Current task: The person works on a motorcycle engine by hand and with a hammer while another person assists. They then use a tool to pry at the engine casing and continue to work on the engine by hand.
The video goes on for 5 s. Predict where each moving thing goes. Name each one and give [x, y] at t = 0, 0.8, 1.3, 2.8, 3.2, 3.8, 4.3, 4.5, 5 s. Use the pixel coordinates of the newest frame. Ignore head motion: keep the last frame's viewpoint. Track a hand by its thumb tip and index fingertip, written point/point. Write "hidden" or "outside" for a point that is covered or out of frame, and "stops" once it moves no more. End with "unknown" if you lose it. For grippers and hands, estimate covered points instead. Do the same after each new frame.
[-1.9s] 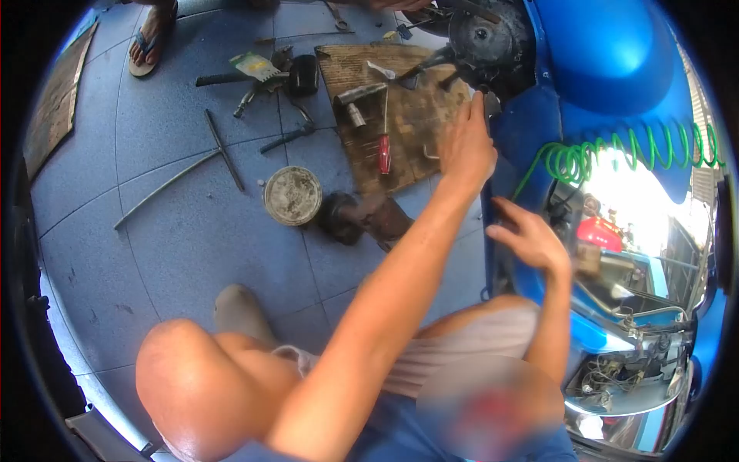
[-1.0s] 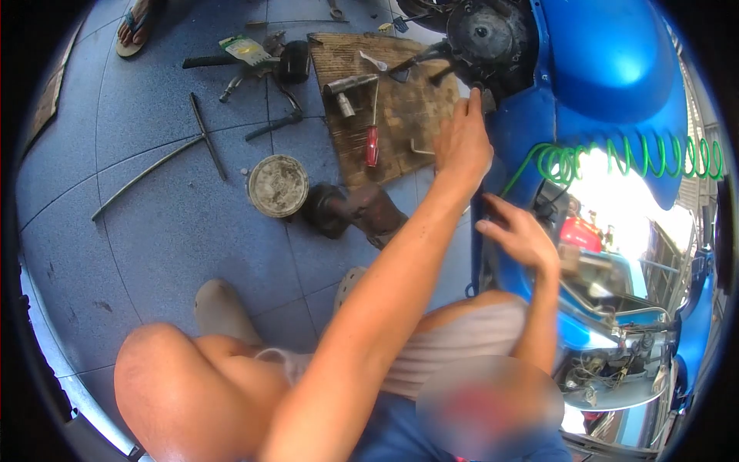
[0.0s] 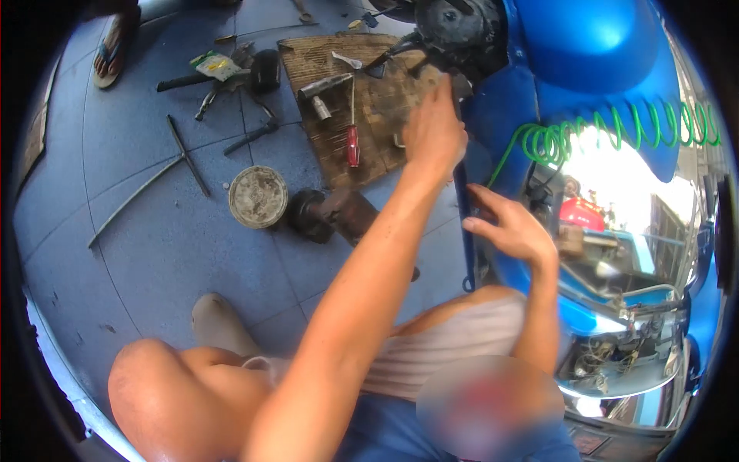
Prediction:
metal hammer with wooden handle: hidden [384, 56] [403, 50] [391, 37] outside outside outside outside outside
left hand: [458, 128]/[442, 78] [459, 121]/[444, 77] [462, 124]/[444, 76] [480, 86]/[448, 38] [470, 47]/[481, 7] [482, 43]/[476, 20] [483, 45]/[484, 14] [490, 45]/[497, 21] [479, 44]/[484, 12]
right hand: [467, 221]/[475, 188] [486, 340]/[483, 279] [487, 334]/[485, 274] [491, 326]/[486, 265] [502, 315]/[496, 248] [495, 313]/[488, 245] [496, 316]/[488, 249] [499, 310]/[490, 241] [495, 316]/[489, 245]

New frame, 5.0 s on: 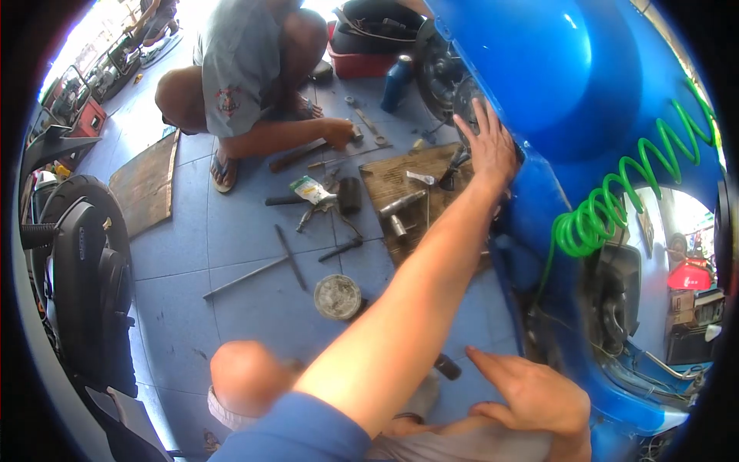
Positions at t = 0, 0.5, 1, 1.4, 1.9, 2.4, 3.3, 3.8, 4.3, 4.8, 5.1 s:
metal hammer with wooden handle: [315, 147] [276, 171] [246, 192] stops
left hand: [506, 141]/[499, 105] [465, 213]/[450, 190] [495, 285]/[489, 239] [485, 282]/[478, 237] [491, 272]/[481, 225] [492, 273]/[483, 226] unknown
right hand: [472, 413]/[477, 349] [437, 402]/[438, 342] [434, 368]/[447, 327] [424, 368]/[436, 324] [440, 363]/[452, 317] [439, 362]/[452, 314] [436, 358]/[449, 309] stops

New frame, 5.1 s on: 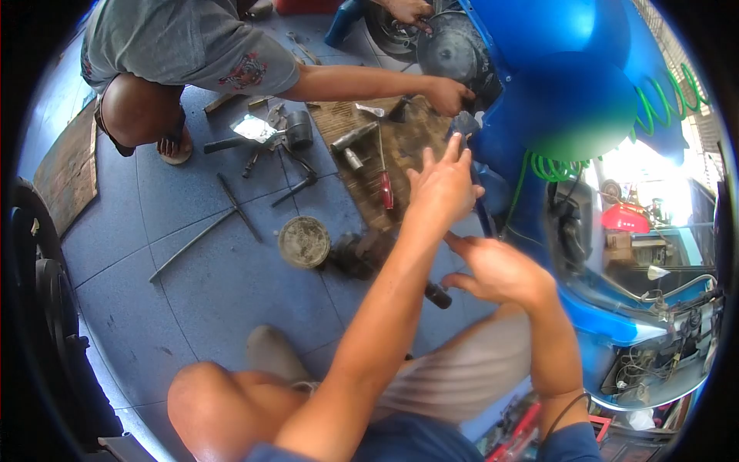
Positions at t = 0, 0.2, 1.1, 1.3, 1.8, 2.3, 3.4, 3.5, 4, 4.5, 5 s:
red-handled screwdriver: [385, 173] [385, 173] [385, 173] [385, 173] [385, 179] [372, 119] [339, 51] [340, 52] [350, 60] [353, 63] [335, 60]

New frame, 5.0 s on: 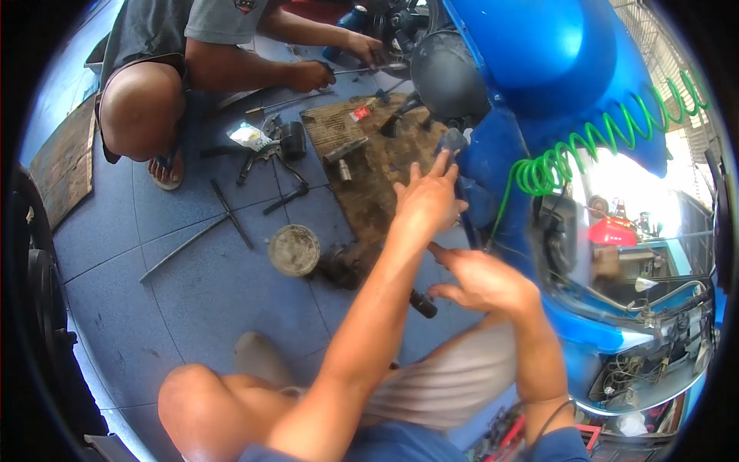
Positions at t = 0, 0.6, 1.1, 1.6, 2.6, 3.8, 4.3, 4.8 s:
red-handled screwdriver: [333, 74] [351, 27] [360, 21] [321, 45] [356, 38] [333, 164] [332, 172] [325, 175]

